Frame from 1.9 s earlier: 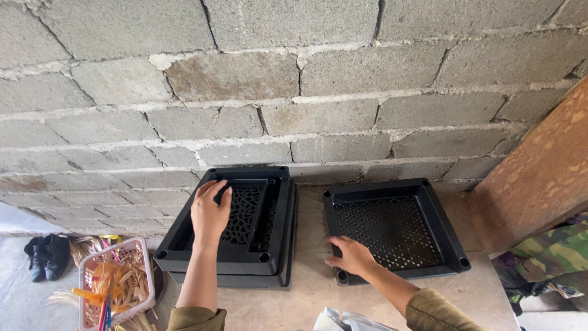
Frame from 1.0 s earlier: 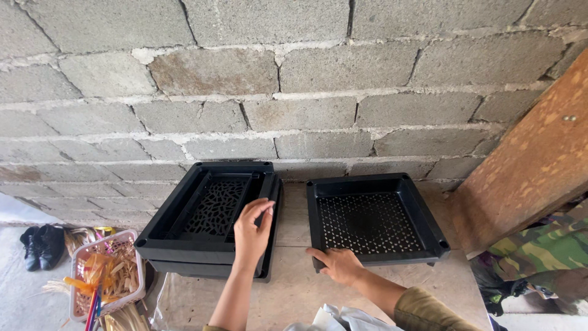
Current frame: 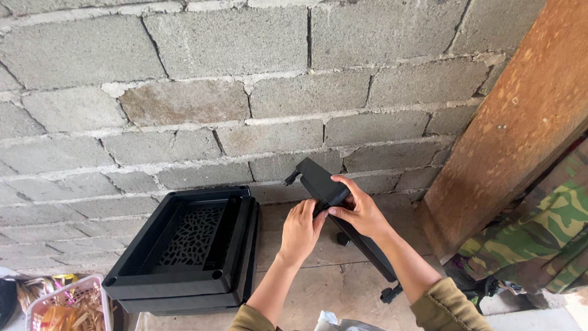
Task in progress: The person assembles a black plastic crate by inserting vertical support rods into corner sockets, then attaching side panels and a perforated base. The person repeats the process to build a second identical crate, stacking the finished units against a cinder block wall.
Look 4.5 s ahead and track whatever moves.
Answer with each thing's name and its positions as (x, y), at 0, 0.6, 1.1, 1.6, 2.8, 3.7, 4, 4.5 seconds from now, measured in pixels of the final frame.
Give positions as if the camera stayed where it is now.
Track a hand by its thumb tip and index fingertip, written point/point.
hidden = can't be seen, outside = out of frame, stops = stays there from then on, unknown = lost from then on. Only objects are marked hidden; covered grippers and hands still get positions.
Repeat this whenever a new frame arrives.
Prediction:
black caster wheel: (319, 210) (315, 214) (308, 213) (309, 212) (300, 219) (196, 232) (196, 238) (195, 251)
left hand: (325, 212)/(317, 203) (320, 208)/(316, 210) (315, 211)/(316, 209) (314, 210)/(311, 206) (295, 202)/(307, 219) (202, 233)/(197, 238) (200, 245)/(186, 250) (239, 196)/(238, 195)
right hand: (329, 211)/(332, 178) (327, 207)/(332, 175) (322, 210)/(325, 178) (322, 212)/(325, 179) (346, 190)/(353, 165) (344, 196)/(354, 174) (343, 195)/(353, 172) (368, 188)/(377, 170)

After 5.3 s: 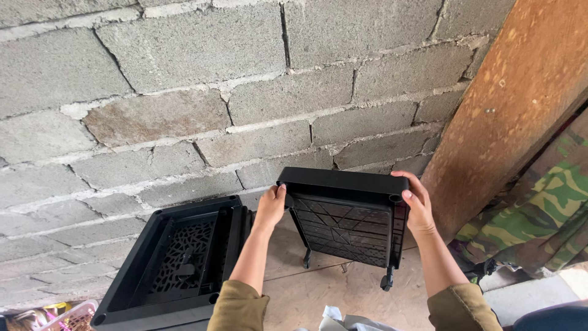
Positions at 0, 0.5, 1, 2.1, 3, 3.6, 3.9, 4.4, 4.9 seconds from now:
black perforated plastic tray: (345, 219) (344, 215) (348, 216) (358, 219) (354, 225) (355, 223) (355, 224) (325, 205) (321, 211)
black caster wheel: (284, 200) (288, 195) (288, 198) (283, 206) (183, 257) (174, 276) (168, 286) stops
black caster wheel: (307, 261) (307, 261) (307, 261) (307, 261) (307, 261) (307, 261) (307, 261) (281, 237) (261, 218)
left hand: (283, 185)/(281, 196) (292, 191)/(291, 200) (293, 196)/(293, 206) (274, 195)/(285, 207) (185, 259)/(179, 264) (167, 267)/(155, 276) (198, 230)/(194, 228) (244, 202)/(243, 194) (265, 217)/(251, 194)
right hand: (404, 193)/(396, 176) (387, 168)/(403, 151) (297, 194)/(300, 172) (308, 188)/(311, 168) (307, 193)/(311, 172) (304, 198)/(311, 172) (308, 194)/(315, 168) (387, 160)/(388, 146) (391, 186)/(388, 183)

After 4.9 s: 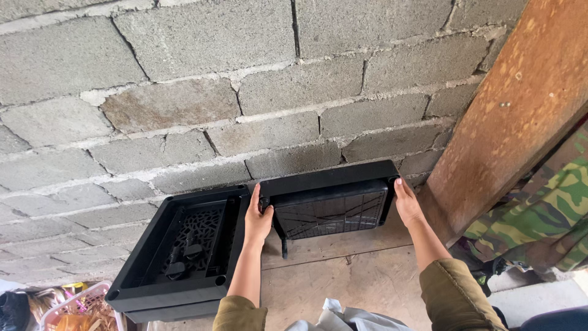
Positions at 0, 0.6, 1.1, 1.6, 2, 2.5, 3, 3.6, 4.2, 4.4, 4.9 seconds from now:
black perforated plastic tray: (326, 202) (330, 210) (331, 209) (334, 210) (335, 209) (335, 210) (335, 212) (334, 213) (335, 213) (346, 204) (324, 200)
black caster wheel: (263, 203) (269, 208) (267, 210) (269, 209) (271, 208) (278, 219) (255, 214) (190, 247) stops
black caster wheel: (284, 250) (284, 250) (284, 250) (284, 250) (284, 250) (284, 250) (284, 250) (284, 250) (284, 250) (284, 250) (258, 198)
left hand: (271, 207)/(258, 183) (276, 212)/(259, 194) (275, 210)/(258, 203) (277, 209)/(269, 217) (275, 208)/(272, 217) (268, 209)/(278, 217) (252, 216)/(256, 226) (187, 253)/(180, 261) (218, 229)/(217, 227) (254, 220)/(253, 215) (272, 196)/(256, 180)
right hand: (399, 179)/(396, 177) (399, 179)/(396, 167) (283, 198)/(280, 175) (285, 204)/(279, 184) (284, 204)/(279, 183) (285, 204)/(279, 184) (284, 205)/(279, 185) (283, 205)/(279, 185) (287, 205)/(281, 186) (310, 182)/(305, 162) (378, 167)/(378, 150)

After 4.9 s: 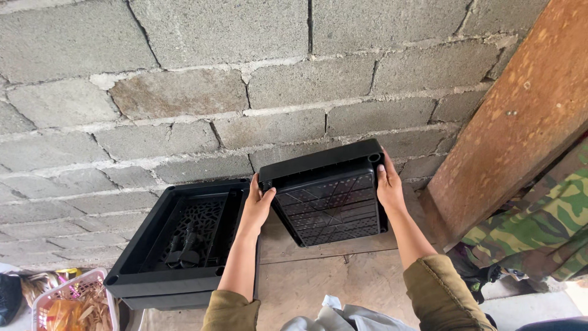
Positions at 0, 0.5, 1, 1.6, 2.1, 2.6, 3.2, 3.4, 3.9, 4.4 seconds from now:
black perforated plastic tray: (325, 196) (331, 203) (334, 207) (337, 209) (338, 209) (339, 209) (338, 208) (341, 209) (334, 198) (353, 200)
black caster wheel: (264, 188) (282, 190) (286, 194) (283, 194) (291, 209) (196, 215) (173, 243) (171, 246) (167, 254) (167, 254)
left hand: (273, 189)/(258, 173) (286, 192)/(266, 175) (288, 196)/(271, 178) (288, 192)/(277, 198) (284, 193)/(289, 205) (201, 221)/(188, 219) (168, 253)/(161, 256) (181, 235)/(156, 228) (245, 193)/(239, 189) (207, 208)/(247, 209)
right hand: (380, 165)/(381, 149) (380, 184)/(383, 168) (357, 170)/(356, 157) (293, 188)/(295, 169) (294, 183)/(297, 164) (294, 187)/(297, 168) (293, 191)/(297, 167) (297, 189)/(302, 165) (403, 147)/(398, 140) (458, 167)/(432, 148)

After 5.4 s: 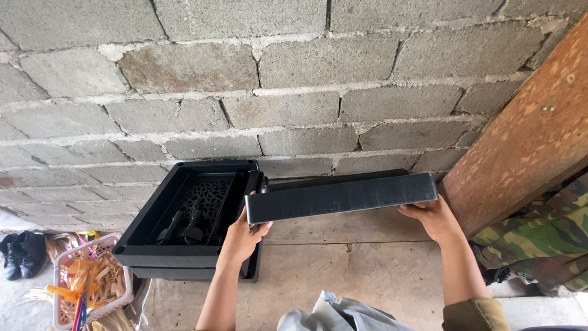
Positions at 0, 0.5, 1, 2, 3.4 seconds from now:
black perforated plastic tray: (340, 196) (342, 210) (338, 231) (330, 235) (330, 235)
black caster wheel: (169, 231) (169, 231) (169, 231) (169, 231) (196, 194)
left hand: (270, 224)/(255, 195) (270, 239)/(264, 214) (282, 245)/(280, 223) (270, 208)/(267, 200) (198, 190)/(186, 177)
right hand: (403, 208)/(404, 194) (414, 208)/(410, 192) (391, 245)/(385, 217) (340, 190)/(340, 177) (219, 216)/(217, 184)

